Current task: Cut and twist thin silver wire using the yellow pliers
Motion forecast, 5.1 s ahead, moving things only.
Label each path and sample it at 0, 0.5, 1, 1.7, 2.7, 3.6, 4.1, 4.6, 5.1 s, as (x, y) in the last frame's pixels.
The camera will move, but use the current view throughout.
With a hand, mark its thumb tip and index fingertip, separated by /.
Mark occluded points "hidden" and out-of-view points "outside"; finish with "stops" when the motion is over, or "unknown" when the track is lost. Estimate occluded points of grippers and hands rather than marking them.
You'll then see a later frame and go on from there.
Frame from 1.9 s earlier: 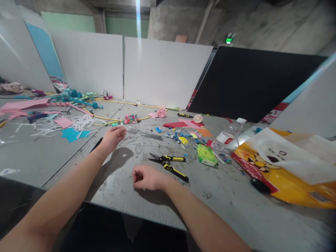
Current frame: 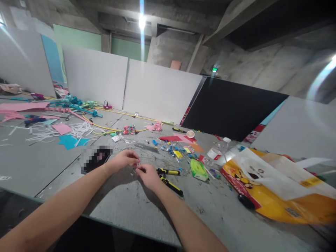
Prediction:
bent thin silver wire piece: (138, 167) (138, 158) (137, 160) (131, 153) (131, 153) (137, 161) (139, 166) (131, 159) (133, 156)
left hand: (142, 165)/(138, 160) (140, 157)/(137, 153) (136, 153)/(133, 150) (130, 148)/(127, 145) (127, 151)/(126, 148) (131, 166)/(130, 162) (133, 172)/(132, 173) (125, 158)/(126, 153) (123, 158)/(128, 155)
right hand: (133, 172)/(134, 176) (145, 156)/(145, 155) (144, 156)/(142, 155) unknown

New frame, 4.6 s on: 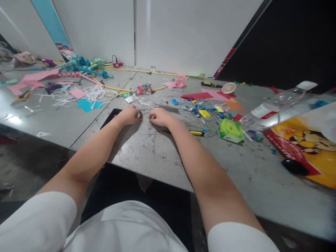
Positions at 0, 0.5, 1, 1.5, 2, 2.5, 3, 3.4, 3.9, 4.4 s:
bent thin silver wire piece: (146, 120) (149, 118) (148, 120) (147, 121) (155, 126) stops
straight thin silver wire strand: hidden hidden hidden hidden (167, 103) (184, 104) (184, 103) (195, 102) (184, 105) (180, 106)
left hand: (140, 120)/(141, 115) (139, 120)/(144, 117) (138, 122)/(142, 123) (137, 123)/(140, 123) (136, 122)/(140, 122) (139, 121)/(140, 122) (138, 121)/(136, 125) (139, 121)/(139, 123) (136, 111)/(141, 108) (131, 110)/(134, 110)
right hand: (150, 121)/(148, 121) (156, 118)/(154, 116) (149, 117)/(150, 118) (150, 117)/(149, 119) (173, 101)/(175, 98) (199, 90)/(199, 94) (196, 88)/(200, 91) (214, 93)/(221, 92) (195, 94)/(199, 93) (186, 93)/(193, 93)

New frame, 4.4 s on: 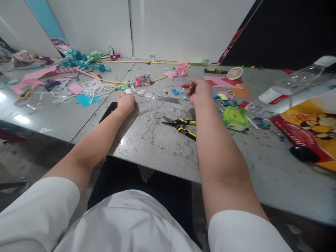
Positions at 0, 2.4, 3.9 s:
straight thin silver wire strand: (180, 95) (169, 88) (156, 109)
left hand: (130, 103)/(133, 103) (135, 94)/(132, 86) (156, 113)/(152, 109)
right hand: (187, 81)/(194, 80) (178, 84)/(173, 85) (148, 110)/(154, 112)

